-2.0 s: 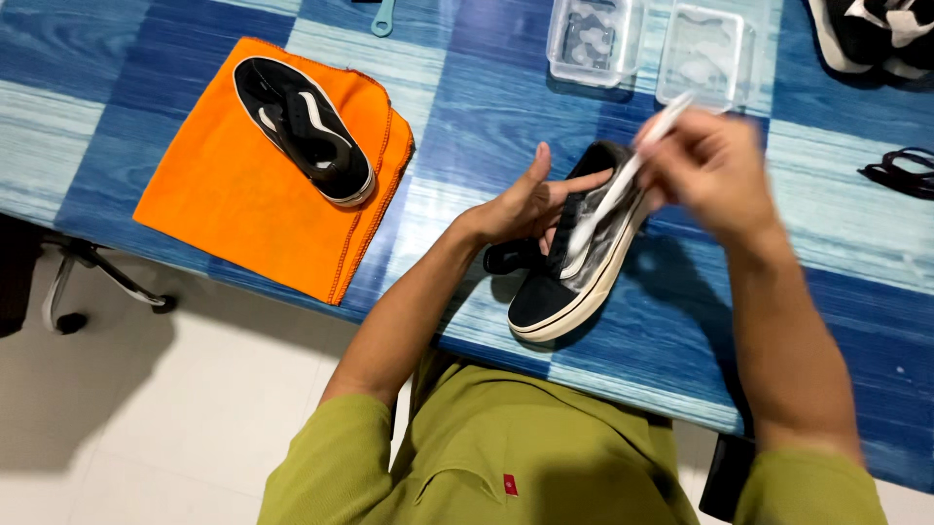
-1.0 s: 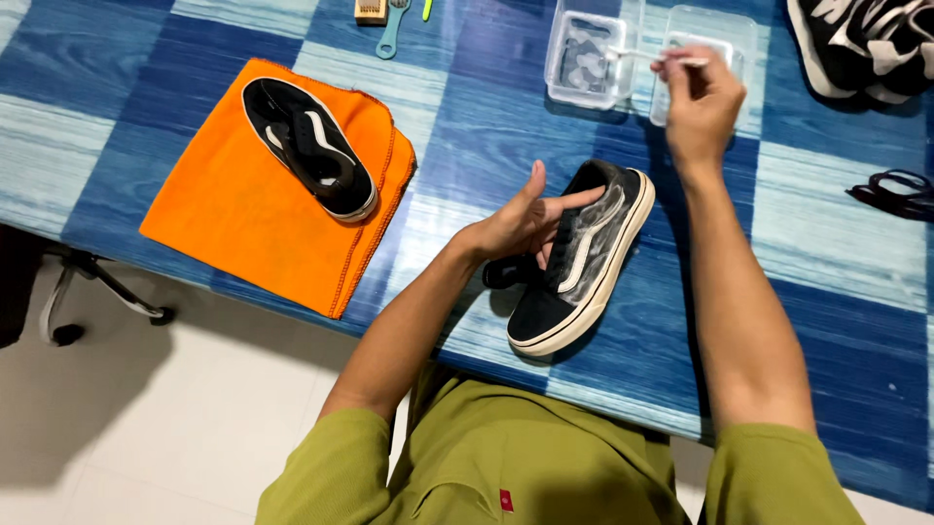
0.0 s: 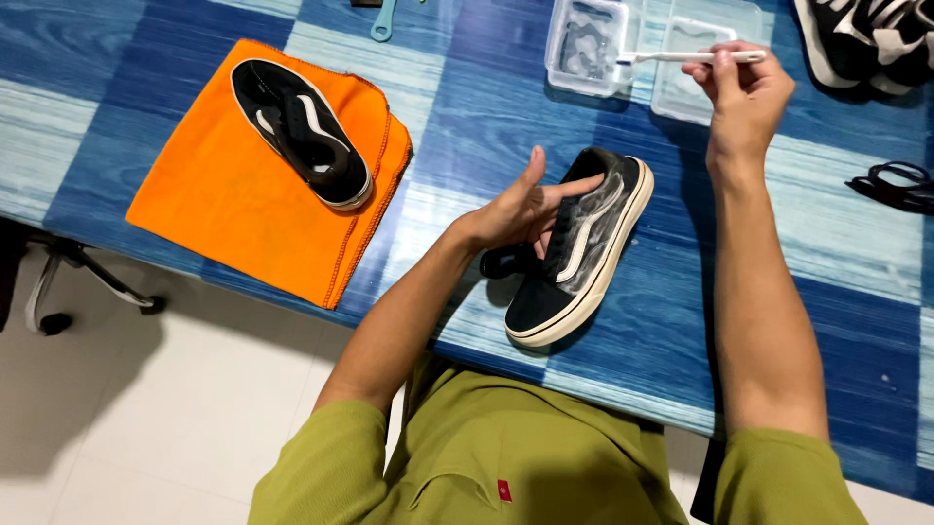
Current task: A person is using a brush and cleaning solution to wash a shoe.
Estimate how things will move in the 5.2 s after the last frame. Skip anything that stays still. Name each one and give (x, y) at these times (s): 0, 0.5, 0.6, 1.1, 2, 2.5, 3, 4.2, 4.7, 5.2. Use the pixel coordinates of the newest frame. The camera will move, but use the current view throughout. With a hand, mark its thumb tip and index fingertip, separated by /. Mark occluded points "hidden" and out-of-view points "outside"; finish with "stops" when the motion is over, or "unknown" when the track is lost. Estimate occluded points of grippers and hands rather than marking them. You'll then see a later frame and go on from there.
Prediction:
white toothbrush: (690, 57) (692, 64) (687, 79) (669, 158) (601, 200) (640, 152) (596, 192) (686, 111) (694, 104) (661, 134)
right hand: (714, 52)/(710, 51) (735, 60)/(732, 59) (736, 69)/(733, 67) (699, 145)/(698, 130) (619, 166)/(614, 116) (653, 133)/(670, 78) (612, 161)/(615, 98) (701, 93)/(743, 37) (712, 86)/(746, 38) (684, 109)/(721, 50)

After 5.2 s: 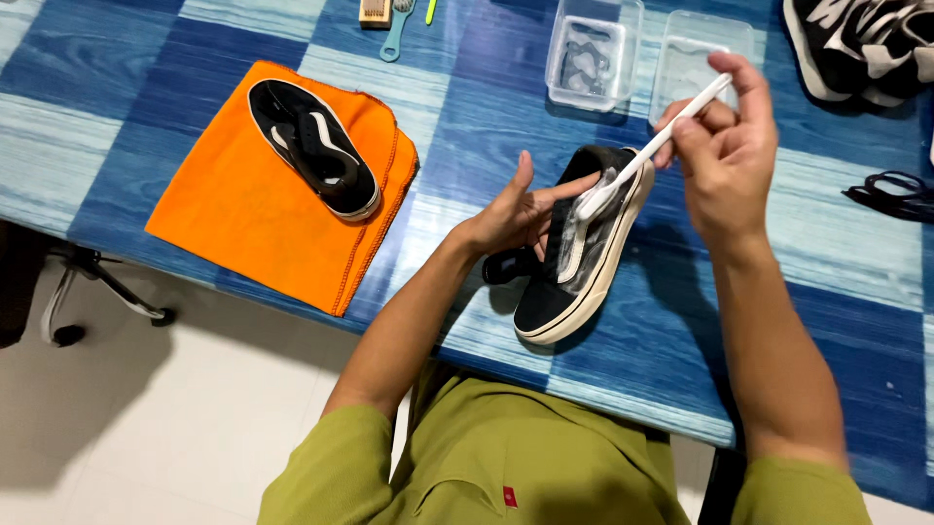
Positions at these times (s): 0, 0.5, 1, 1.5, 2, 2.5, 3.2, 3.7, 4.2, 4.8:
white toothbrush: (655, 143) (642, 149) (618, 171) (600, 183) (640, 164) (628, 170) (671, 140) (664, 79) (613, 64) (653, 62)
soapy black sneaker with white stripe: (582, 248) (577, 250) (573, 249) (569, 247) (570, 248) (567, 250) (571, 252) (569, 253) (565, 250) (562, 243)
left hand: (525, 156)/(603, 178) (527, 162)/(605, 178) (524, 158)/(602, 174) (521, 157)/(597, 170) (523, 157)/(600, 170) (518, 155)/(595, 173) (519, 154)/(610, 200) (549, 161)/(595, 217) (547, 156)/(602, 209) (556, 180)/(576, 217)
right hand: (677, 119)/(710, 63) (650, 135)/(682, 83) (633, 147)/(658, 101) (624, 158)/(644, 109) (648, 151)/(678, 114) (632, 161)/(659, 121) (682, 125)/(722, 87) (677, 77)/(695, 79) (641, 79)/(627, 60) (673, 67)/(688, 45)

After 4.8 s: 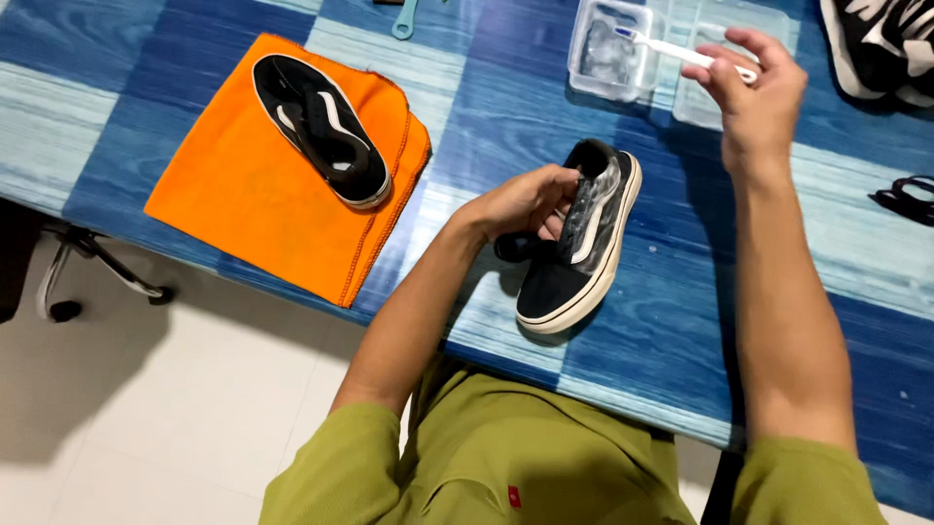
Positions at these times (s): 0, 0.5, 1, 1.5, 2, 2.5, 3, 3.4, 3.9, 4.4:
white toothbrush: (684, 54) (675, 171) (664, 173) (652, 186) (628, 201) (630, 203) (629, 196) (628, 197) (651, 198) (662, 180)
left hand: (578, 176)/(596, 214) (574, 172)/(589, 209) (581, 185)/(573, 207) stops
right hand: (707, 59)/(723, 37) (709, 127)/(705, 127) (689, 130)/(690, 123) (675, 136)/(669, 112) (650, 148)/(641, 117) (624, 166)/(686, 101) (642, 156)/(664, 103) (634, 157)/(644, 123) (645, 158)/(652, 129) (664, 139)/(674, 106)

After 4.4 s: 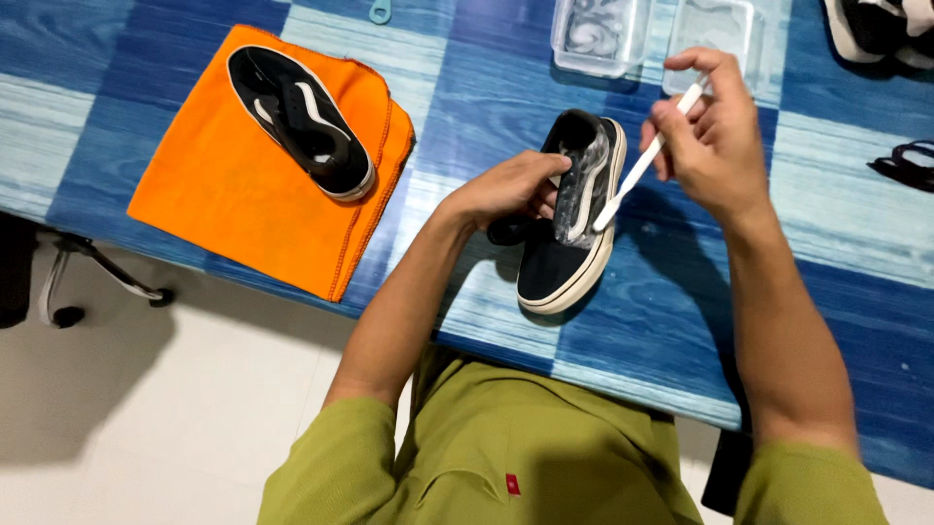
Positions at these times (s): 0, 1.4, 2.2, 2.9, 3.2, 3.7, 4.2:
white toothbrush: (649, 155) (669, 143) (667, 9) (653, 19) outside (690, 30) (697, 49)
soapy black sneaker with white stripe: (572, 214) (592, 196) (577, 197) (574, 201) stops
left hand: (571, 161)/(562, 189) (563, 170)/(571, 191) (568, 156)/(583, 182) (564, 146)/(581, 183) (547, 126)/(553, 176) (568, 147)/(590, 180) (552, 127)/(585, 178)
right hand: (649, 111)/(658, 74) (670, 110)/(707, 40) outside (658, 20)/(661, 24) (697, 2)/(680, 28) (721, 27)/(709, 35) (743, 59)/(729, 59)

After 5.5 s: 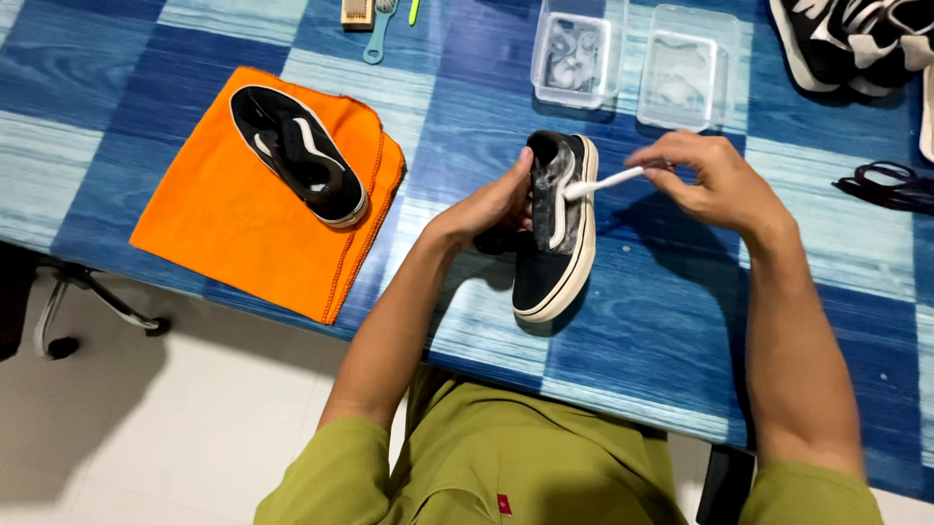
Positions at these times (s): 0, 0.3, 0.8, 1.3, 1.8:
white toothbrush: (620, 176) (606, 160) (608, 157) (602, 168) (589, 181)
left hand: (530, 150)/(555, 202) (521, 143)/(556, 197) (517, 137)/(559, 182) (522, 136)/(548, 153) (526, 128)/(553, 149)
right hand: (645, 175)/(628, 169) (627, 166)/(612, 153) (610, 171)/(605, 162) (604, 171)/(600, 161) (601, 176)/(595, 168)

